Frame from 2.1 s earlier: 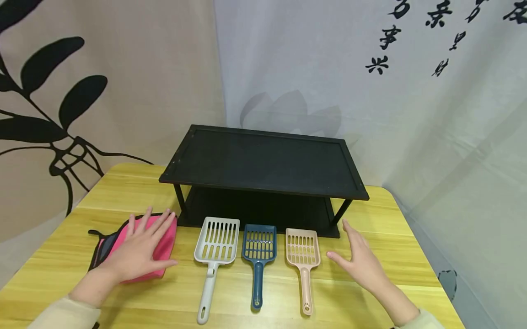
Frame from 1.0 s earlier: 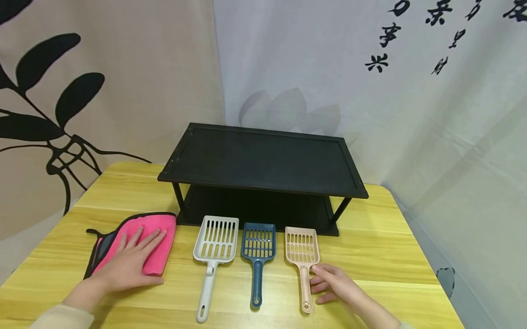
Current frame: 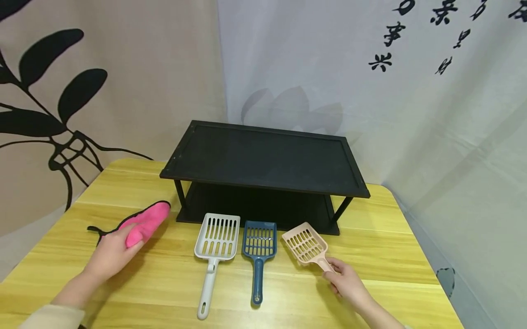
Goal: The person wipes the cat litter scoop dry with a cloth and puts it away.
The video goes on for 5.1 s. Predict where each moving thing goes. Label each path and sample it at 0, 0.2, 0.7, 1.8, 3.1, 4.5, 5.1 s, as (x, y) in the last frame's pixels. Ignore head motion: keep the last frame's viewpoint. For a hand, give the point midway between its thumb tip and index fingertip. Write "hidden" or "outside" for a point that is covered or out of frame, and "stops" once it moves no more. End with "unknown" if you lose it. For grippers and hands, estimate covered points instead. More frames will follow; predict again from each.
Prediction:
pink cloth with black trim: (140, 227) (135, 235) (139, 230) (195, 225) (248, 250) (243, 248) (235, 239)
pale pink litter scoop: (312, 251) (310, 252) (306, 249) (289, 251) (282, 257) stops
white litter scoop: (215, 254) (215, 254) (215, 254) (215, 254) (215, 254) (215, 254) (206, 268)
left hand: (137, 233) (131, 228) (125, 215) (185, 206) (267, 249) (253, 256) (249, 227)
right hand: (316, 266) (317, 266) (316, 264) (303, 263) (290, 265) (297, 267) (300, 266)

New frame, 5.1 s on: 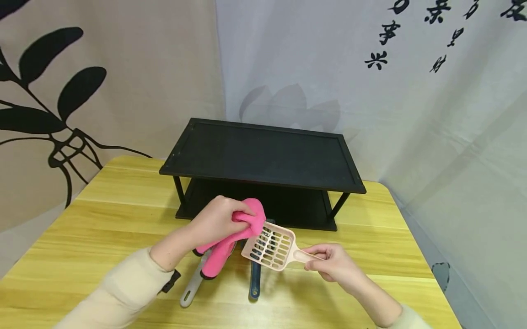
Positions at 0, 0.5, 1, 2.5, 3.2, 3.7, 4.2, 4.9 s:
pink cloth with black trim: (234, 234) (246, 236) (242, 228) (244, 241) (242, 236) (232, 228) (246, 227) (249, 239)
pale pink litter scoop: (282, 250) (278, 250) (274, 240) (281, 235) (287, 234) (297, 237) (293, 246) (297, 255)
left hand: (247, 222) (270, 230) (262, 221) (259, 225) (257, 215) (241, 198) (254, 204) (265, 215)
right hand: (298, 260) (285, 253) (283, 248) (293, 248) (296, 247) (312, 251) stops

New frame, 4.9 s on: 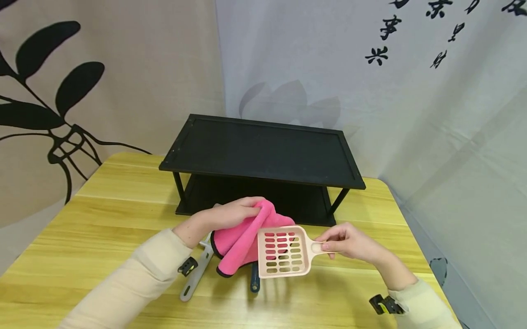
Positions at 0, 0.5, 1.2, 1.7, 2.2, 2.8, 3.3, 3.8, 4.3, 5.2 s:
pink cloth with black trim: (249, 235) (250, 226) (257, 236) (255, 237) (248, 228) (238, 222) (236, 221) (233, 213) (230, 212) (218, 212)
pale pink litter scoop: (296, 250) (310, 237) (296, 238) (300, 238) (322, 226) (330, 180) (327, 170) (326, 169) (324, 159) (325, 154)
left hand: (265, 211) (258, 198) (269, 208) (268, 210) (254, 200) (242, 198) (239, 196) (236, 180) (230, 183) (217, 182)
right hand: (313, 247) (328, 239) (312, 236) (318, 237) (339, 231) (343, 197) (339, 185) (349, 197) (340, 186) (333, 182)

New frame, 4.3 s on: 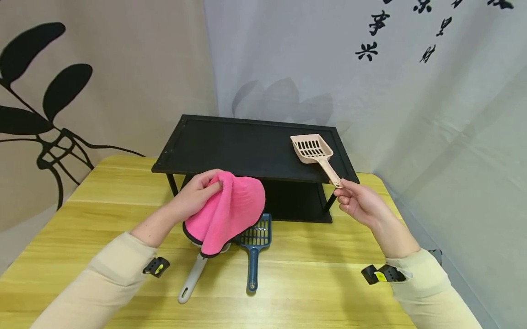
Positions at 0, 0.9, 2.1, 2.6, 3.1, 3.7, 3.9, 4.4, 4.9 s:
pink cloth with black trim: (225, 211) (213, 211) (207, 210) (206, 211) (206, 211) (209, 211) (210, 211) (211, 210) (240, 225)
blue litter scoop: (254, 244) (254, 244) (254, 244) (254, 244) (258, 240) (274, 237) (278, 237) (288, 234) (277, 237)
left hand: (224, 182) (210, 181) (203, 180) (204, 180) (204, 182) (207, 182) (208, 182) (210, 181) (252, 200)
right hand: (333, 182) (327, 178) (290, 220) (253, 256) (255, 252) (281, 246) (291, 247) (302, 244) (290, 246)

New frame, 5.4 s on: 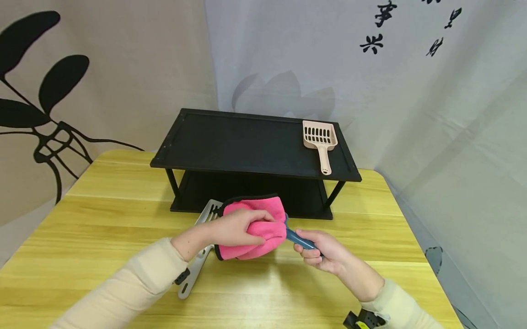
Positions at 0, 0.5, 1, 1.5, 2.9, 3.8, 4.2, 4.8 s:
pink cloth with black trim: (254, 228) (246, 224) (235, 221) (250, 222) (227, 219) (232, 222) (245, 218) (243, 217)
blue litter scoop: (287, 231) (282, 227) (286, 225) (276, 231) (275, 235) (290, 220) (287, 213) (289, 220)
left hand: (267, 234) (257, 230) (240, 208) (264, 205) (236, 193) (240, 199) (252, 203) (247, 197)
right hand: (290, 234) (295, 233) (303, 237) (288, 238) (292, 244) (301, 232) (293, 226) (295, 236)

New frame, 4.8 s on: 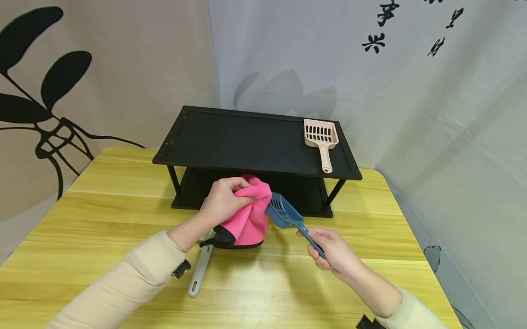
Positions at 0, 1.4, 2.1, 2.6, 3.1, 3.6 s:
pink cloth with black trim: (245, 215) (257, 231) (251, 226) (259, 226) (254, 227) (247, 227)
blue litter scoop: (290, 218) (294, 241) (304, 244) (286, 232) (291, 230) (297, 227)
left hand: (248, 195) (266, 210) (261, 202) (269, 204) (268, 203) (262, 201)
right hand: (296, 234) (315, 235) (324, 238) (305, 227) (311, 226) (317, 225)

